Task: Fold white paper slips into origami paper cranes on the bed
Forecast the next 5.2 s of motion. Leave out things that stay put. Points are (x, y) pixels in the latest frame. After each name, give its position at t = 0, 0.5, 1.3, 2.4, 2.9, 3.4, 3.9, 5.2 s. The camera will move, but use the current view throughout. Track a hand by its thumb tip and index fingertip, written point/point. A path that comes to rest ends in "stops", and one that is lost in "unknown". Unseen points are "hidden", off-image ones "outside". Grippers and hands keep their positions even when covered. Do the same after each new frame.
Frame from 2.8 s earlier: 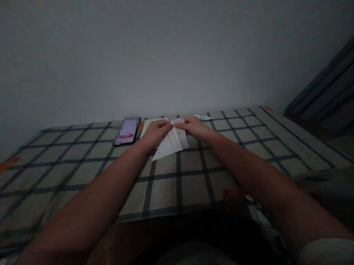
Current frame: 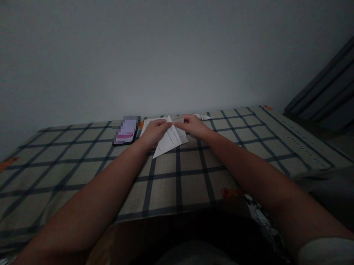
narrow white paper strip: (180, 129) (180, 127) (179, 125) (179, 124) (179, 122) (179, 122) (179, 119) (177, 117)

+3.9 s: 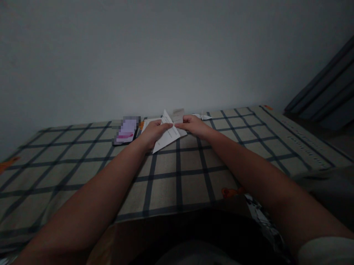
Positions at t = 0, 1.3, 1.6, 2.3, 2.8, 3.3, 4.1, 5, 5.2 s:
white printed paper folded into a triangle: (167, 135) (167, 134) (167, 134) (165, 133) (165, 132) (166, 132) (165, 132) (167, 128) (169, 126)
narrow white paper strip: (179, 119) (177, 117) (177, 117) (174, 114) (177, 116) (175, 113) (177, 116) (175, 108) (176, 113)
left hand: (173, 126)/(173, 126) (174, 128)/(174, 126) (174, 130)/(175, 128) (174, 129)/(173, 125) (173, 128)/(174, 126) (175, 131)/(174, 125) (174, 130)/(173, 125) (175, 125)/(173, 114) (176, 126)/(173, 114)

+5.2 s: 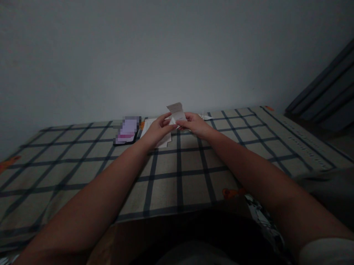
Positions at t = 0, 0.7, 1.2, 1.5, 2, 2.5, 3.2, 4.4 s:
white printed paper folded into a triangle: (170, 126) (169, 126) (169, 129) (167, 131) (168, 132) (167, 130) (166, 130) (161, 127)
narrow white paper strip: (177, 113) (174, 109) (175, 110) (176, 116) (174, 112) (180, 119) (182, 117) (183, 118)
left hand: (177, 126)/(174, 114) (176, 128)/(171, 114) (175, 128)/(176, 119) (175, 127)/(175, 123) (177, 129)/(177, 122) (174, 127)/(174, 121) (175, 128)/(174, 120) (168, 121)/(164, 115)
right hand: (176, 123)/(176, 122) (177, 123)/(177, 124) (177, 124)/(176, 124) (176, 125)/(176, 125) (176, 127)/(175, 127) (176, 126)/(176, 125) (176, 124)/(177, 125) (188, 121)/(185, 112)

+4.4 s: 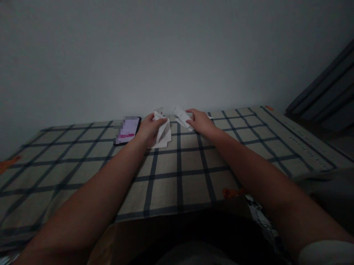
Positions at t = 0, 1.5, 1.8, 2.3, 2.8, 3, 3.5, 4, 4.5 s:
white printed paper folded into a triangle: (161, 127) (169, 122) (171, 125) (165, 126) (168, 121) (171, 122) (178, 123) (178, 120) (173, 120)
left hand: (168, 121)/(164, 115) (162, 122)/(159, 108) (166, 123)/(164, 111) (167, 121)/(162, 111) (163, 122)/(160, 108) (167, 120)/(165, 108) (178, 128)/(171, 107) (168, 116)/(164, 105) (175, 121)/(177, 120)
right hand: (188, 121)/(185, 112) (185, 117)/(186, 121) (187, 119)/(189, 122) (179, 133)/(163, 132) (176, 134)/(174, 135) (174, 132)/(176, 132) (180, 118)/(182, 122) (183, 114)/(182, 117) (179, 117)/(179, 119)

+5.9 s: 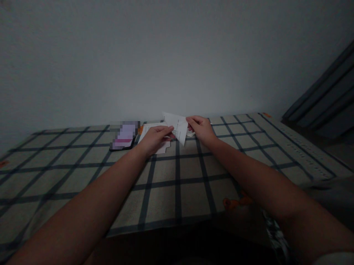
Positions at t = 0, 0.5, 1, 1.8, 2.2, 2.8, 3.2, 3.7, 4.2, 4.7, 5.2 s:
white printed paper folded into a triangle: (178, 127) (177, 127) (176, 128) (174, 127) (172, 128) (175, 127) (175, 127) (174, 124) (176, 123) (180, 119) (182, 118)
left hand: (174, 128)/(173, 133) (171, 124)/(171, 130) (168, 121)/(169, 127) (161, 117)/(163, 117) (157, 117)/(158, 116) (175, 128)/(174, 135) (173, 130)/(172, 136) (174, 129)/(175, 134) (175, 131)/(177, 138) (178, 135)/(180, 140) (177, 136)/(181, 137)
right hand: (186, 118)/(186, 125) (185, 118)/(184, 124) (184, 119)/(184, 126) (184, 121)/(183, 127) (182, 122)/(181, 127) (184, 120)/(184, 127) (189, 115)/(185, 126) (181, 124)/(189, 135) (183, 121)/(190, 133) (186, 118)/(192, 131) (188, 117)/(193, 129)

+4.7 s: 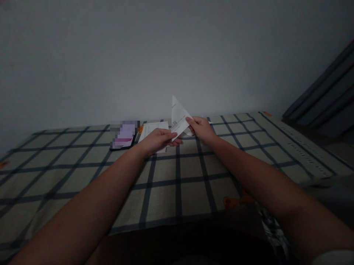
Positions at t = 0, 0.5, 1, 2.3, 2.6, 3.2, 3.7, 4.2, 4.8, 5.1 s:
white printed paper folded into a triangle: (180, 119) (182, 117) (182, 116) (175, 129) (170, 127) (171, 125) (169, 129) (171, 128) stops
left hand: (178, 135)/(180, 139) (177, 135)/(181, 137) (178, 137)/(182, 131) (178, 130)/(176, 121) (172, 125)/(172, 123) (165, 122)/(166, 118) (165, 123)/(169, 121) (166, 122)/(172, 123) (175, 130)/(176, 127) (174, 129)/(174, 127)
right hand: (186, 118)/(192, 130) (188, 116)/(193, 128) (190, 115)/(194, 126) (178, 126)/(181, 131) (179, 126)/(184, 132) (187, 127)/(184, 119) (180, 141)/(176, 133) (179, 133)/(179, 134) (183, 125)/(181, 128) (182, 125)/(181, 124)

